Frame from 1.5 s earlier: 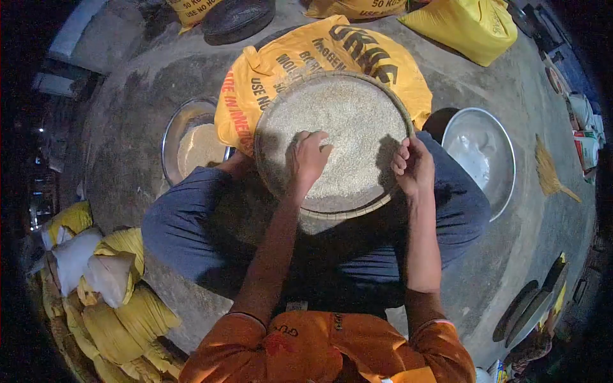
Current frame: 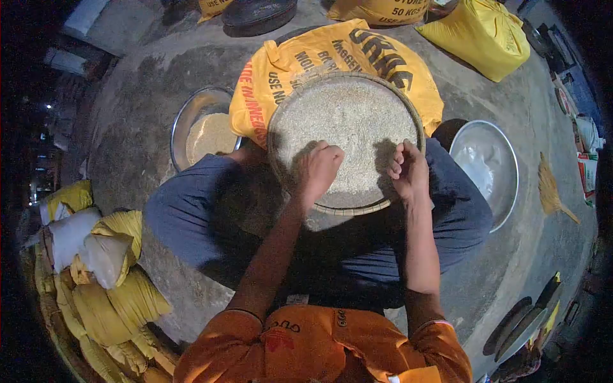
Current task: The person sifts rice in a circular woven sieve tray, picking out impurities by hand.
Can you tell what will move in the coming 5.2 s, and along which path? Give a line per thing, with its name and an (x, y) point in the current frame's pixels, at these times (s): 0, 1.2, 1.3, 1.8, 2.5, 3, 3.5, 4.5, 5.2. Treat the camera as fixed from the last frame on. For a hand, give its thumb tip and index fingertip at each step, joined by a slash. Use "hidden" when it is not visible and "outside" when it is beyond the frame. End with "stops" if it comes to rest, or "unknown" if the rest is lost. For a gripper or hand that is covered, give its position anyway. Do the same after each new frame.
left hand: (341, 158)/(338, 154) (350, 159)/(350, 153) (351, 159)/(349, 155) (332, 148)/(327, 148) (348, 156)/(349, 148) (323, 142)/(327, 141) (321, 148)/(322, 144) (318, 143)/(324, 140) (335, 150)/(340, 145)
right hand: (407, 141)/(401, 148) (404, 142)/(397, 149) (403, 142)/(396, 149) (400, 143)/(394, 150) (398, 143)/(392, 151) (395, 144)/(389, 152) (353, 153)/(351, 156) (359, 141)/(358, 148) (343, 151)/(343, 149)

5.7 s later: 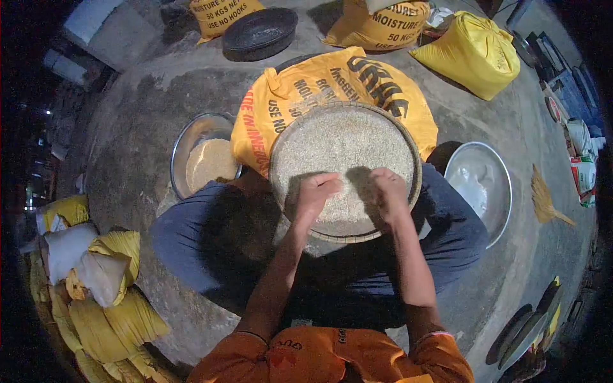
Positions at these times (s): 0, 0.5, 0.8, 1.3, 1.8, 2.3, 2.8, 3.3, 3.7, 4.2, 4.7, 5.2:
left hand: (337, 181)/(338, 177) (352, 163)/(353, 161) (350, 162)/(350, 160) (343, 169)/(344, 164) (353, 176)/(351, 168) (349, 182)/(351, 174) (389, 170)/(389, 164) (397, 172)/(397, 164) (392, 166)/(390, 164) (374, 165)/(377, 168) (379, 170)/(386, 173) (377, 176)/(382, 184)
right hand: (372, 175)/(372, 179) (413, 176)/(412, 171) (409, 175)/(408, 170) (380, 178)/(379, 175) (369, 179)/(366, 177) (356, 185)/(356, 181) (462, 170)/(457, 178) (466, 177)/(462, 183) (455, 175)/(451, 180) (418, 171)/(416, 175) (397, 175)/(394, 174) (386, 182)/(387, 179)

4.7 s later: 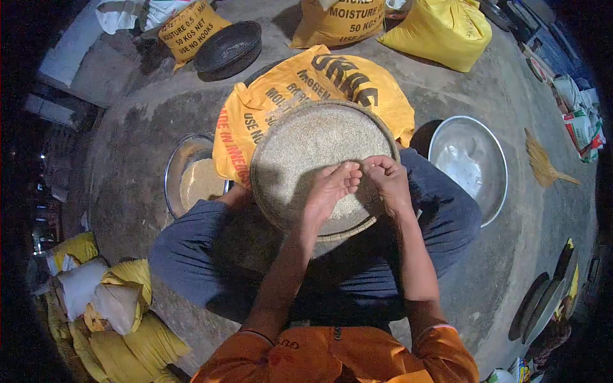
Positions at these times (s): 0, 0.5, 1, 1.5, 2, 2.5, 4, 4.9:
left hand: (348, 164)/(357, 166) (348, 170)/(356, 177) (350, 147)/(350, 140) (342, 192)/(342, 188) (334, 170)/(332, 167) (352, 184)/(352, 179) (337, 173)/(345, 173) (338, 179)/(339, 180)
right hand: (366, 165)/(364, 165) (357, 174)/(358, 171) (421, 155)/(417, 163) (427, 157)/(425, 164) (412, 154)/(408, 158) (410, 154)/(406, 157) (354, 173)/(350, 171) (364, 169)/(363, 172)

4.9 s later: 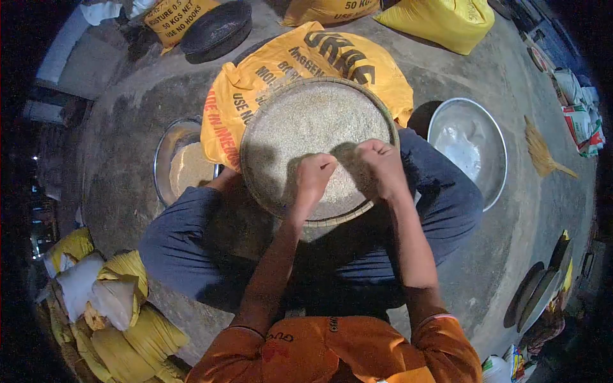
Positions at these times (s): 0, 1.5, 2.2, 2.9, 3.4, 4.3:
left hand: (334, 161)/(334, 161) (327, 144)/(329, 145) (333, 150)/(341, 147) (336, 153)/(340, 151) (351, 158)/(350, 153) (331, 150)/(330, 150)
right hand: (362, 150)/(360, 153) (393, 141)/(389, 146) (358, 147)/(354, 149) (384, 138)/(380, 142) (418, 130)/(413, 133) (401, 132)/(397, 136)

